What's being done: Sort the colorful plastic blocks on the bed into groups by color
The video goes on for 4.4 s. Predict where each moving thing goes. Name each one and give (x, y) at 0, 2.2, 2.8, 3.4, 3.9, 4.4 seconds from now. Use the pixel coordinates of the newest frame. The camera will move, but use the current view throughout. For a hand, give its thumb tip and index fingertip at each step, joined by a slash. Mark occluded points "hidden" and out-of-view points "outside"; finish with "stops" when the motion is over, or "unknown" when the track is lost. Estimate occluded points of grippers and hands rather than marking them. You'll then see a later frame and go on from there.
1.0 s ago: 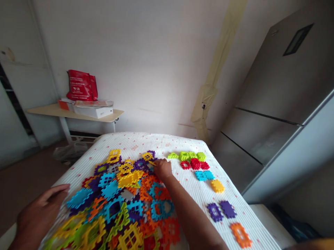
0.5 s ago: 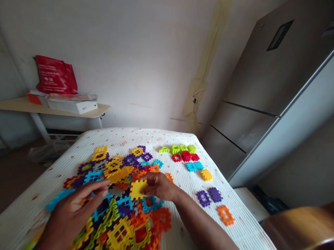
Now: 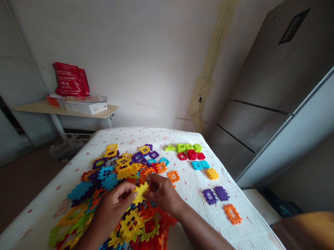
solid yellow square block: (140, 193) (214, 172) stops
solid yellow square block: (124, 174) (124, 174) (124, 174) (126, 174) (135, 177) (147, 182)
right hand: (144, 196)/(144, 185) (213, 175)/(216, 173) (203, 168)/(203, 167) (171, 185)/(173, 190) (170, 183)/(169, 184) (149, 196)/(153, 180)

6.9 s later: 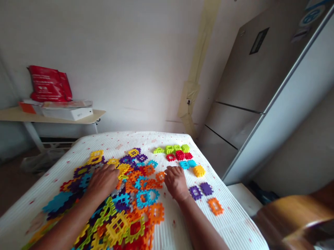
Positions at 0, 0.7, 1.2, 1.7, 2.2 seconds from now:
solid yellow square block: (122, 172) (122, 172) (140, 182) (141, 183) (144, 181)
left hand: (116, 176)/(116, 180) (112, 179)/(113, 182) (137, 185)/(137, 185) (137, 184)/(138, 185) (141, 186)/(140, 187)
right hand: (167, 175)/(164, 175) (168, 174)/(165, 174) (140, 193)/(146, 174) (140, 192)/(145, 175) (144, 191)/(146, 172)

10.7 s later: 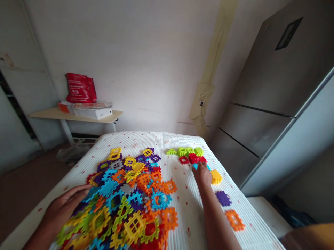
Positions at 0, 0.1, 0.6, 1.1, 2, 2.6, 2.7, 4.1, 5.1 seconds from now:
right hand: (196, 168)/(196, 165) (192, 166)/(192, 164) (174, 172)/(172, 172) stops

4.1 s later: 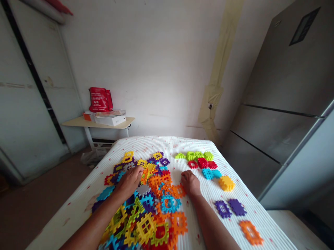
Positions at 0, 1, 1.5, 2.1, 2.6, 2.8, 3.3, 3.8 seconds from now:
lime green triangular block: hidden hidden hidden hidden (148, 174) (151, 176) (154, 177) (160, 184)
left hand: (141, 172)/(143, 174) (140, 179)/(147, 172) (150, 172)/(149, 170) (151, 174)/(146, 175) (139, 171)/(143, 174) (143, 173)/(145, 177) (147, 183)/(149, 186) (152, 180)/(154, 176)
right hand: (184, 177)/(181, 177) (184, 177)/(181, 178) (184, 177)/(181, 178) (184, 177)/(181, 178) (184, 177)/(181, 178) (184, 177)/(181, 178) (173, 174)/(171, 176) (164, 178)/(162, 177)

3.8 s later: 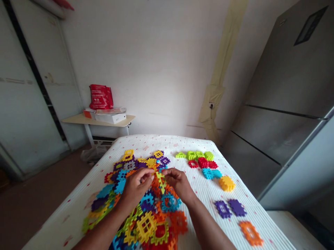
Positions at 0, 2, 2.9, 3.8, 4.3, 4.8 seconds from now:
lime green triangular block: (161, 183) (178, 155) stops
left hand: (153, 178)/(155, 175) (93, 184)/(93, 185) (96, 184)/(94, 185) (100, 179)/(100, 179) (116, 164)/(115, 165) unknown
right hand: (165, 177)/(163, 176) (182, 157)/(180, 153) (182, 157)/(176, 153) (174, 164)/(168, 159) (177, 183)/(174, 184) (173, 183)/(175, 187)

